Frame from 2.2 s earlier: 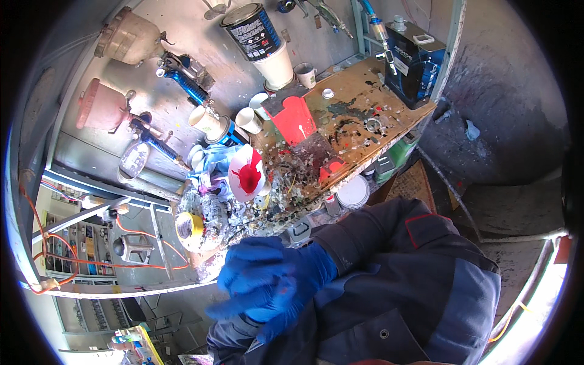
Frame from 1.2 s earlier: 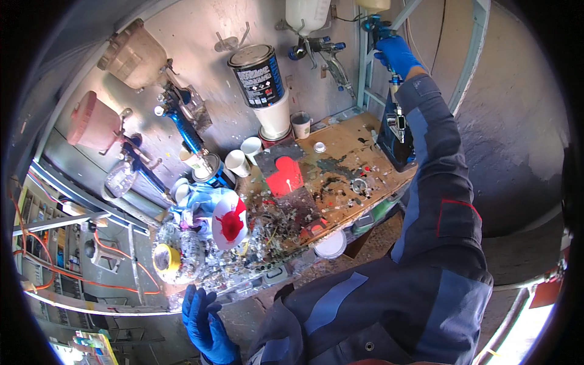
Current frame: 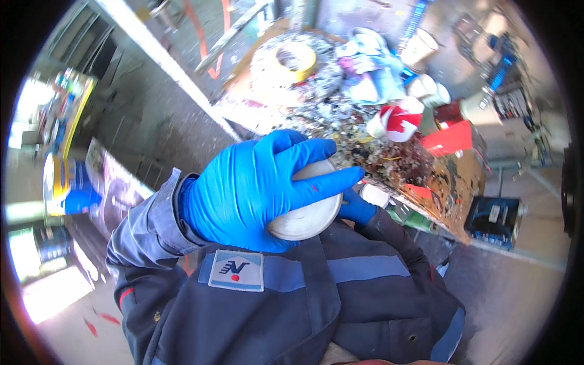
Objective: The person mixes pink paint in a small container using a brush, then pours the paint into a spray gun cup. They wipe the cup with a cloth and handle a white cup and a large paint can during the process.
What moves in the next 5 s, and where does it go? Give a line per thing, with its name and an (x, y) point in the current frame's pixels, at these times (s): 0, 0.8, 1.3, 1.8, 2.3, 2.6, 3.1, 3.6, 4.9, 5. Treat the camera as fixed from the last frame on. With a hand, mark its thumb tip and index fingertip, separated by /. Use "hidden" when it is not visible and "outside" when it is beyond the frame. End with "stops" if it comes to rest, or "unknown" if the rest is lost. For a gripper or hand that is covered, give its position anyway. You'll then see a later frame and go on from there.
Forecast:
blue spray gun with cream cup: (319, 208) (290, 218) (298, 244) (287, 191) (262, 173) (226, 175) (171, 171) (117, 193) (116, 156) (113, 153)
round off-white spray cup lid: (303, 201) (233, 250) (264, 263) (252, 197) (181, 174) (143, 185) (123, 249) (135, 258) (117, 247) (121, 250)
left hand: (293, 233)/(356, 174) (256, 275)/(245, 218) (277, 290)/(299, 241) (267, 223)/(241, 131) (203, 196)/(142, 115) (168, 190)/(106, 168) (115, 252)/(117, 245) (139, 250)/(127, 261) (116, 237)/(113, 254) (120, 241)/(118, 257)
right hand: (322, 204)/(313, 182) (303, 224)/(268, 202) (274, 255)/(246, 222) (267, 219)/(255, 156) (287, 220)/(266, 135) (234, 185)/(220, 173) (174, 184)/(162, 178) (117, 206)/(114, 208) (111, 169)/(109, 170) (110, 170)/(108, 171)

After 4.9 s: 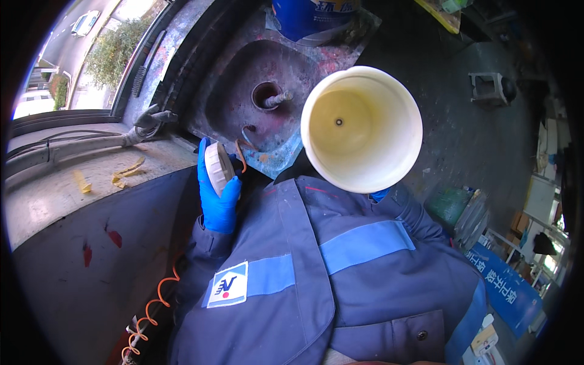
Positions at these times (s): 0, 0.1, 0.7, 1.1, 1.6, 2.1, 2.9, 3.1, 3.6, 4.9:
blue spray gun with cream cup: (358, 137) (364, 133) (405, 61) (471, 26) (472, 12) outside outside outside outside outside
round off-white spray cup lid: (218, 169) (215, 171) (217, 163) (294, 93) (296, 80) (281, 99) (272, 108) (275, 106) (286, 105) hidden
left hand: (234, 179)/(205, 143) (229, 180)/(202, 147) (226, 166)/(201, 143) (306, 94)/(271, 77) (306, 78)/(272, 66) (292, 93)/(257, 90) (280, 105)/(248, 97) (284, 99)/(248, 96) (264, 105)/(267, 92) (275, 21)/outside
right hand: (342, 146)/(341, 133) (341, 143)/(340, 133) (381, 76)/(378, 80) (468, 37)/(467, 37) (476, 17)/(478, 19) outside unknown

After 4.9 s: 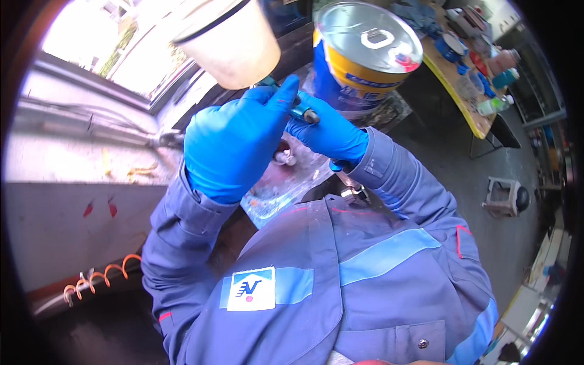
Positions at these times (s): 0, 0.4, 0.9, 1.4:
blue spray gun with cream cup: (269, 87) (225, 144) (230, 144) (239, 135)
left hand: (270, 116)/(295, 86) (235, 156)/(240, 140) (258, 158)/(254, 158) (264, 158)/(258, 158)
right hand: (272, 121)/(272, 103) (252, 166)/(254, 155) (264, 164)/(266, 156) (274, 157)/(275, 151)

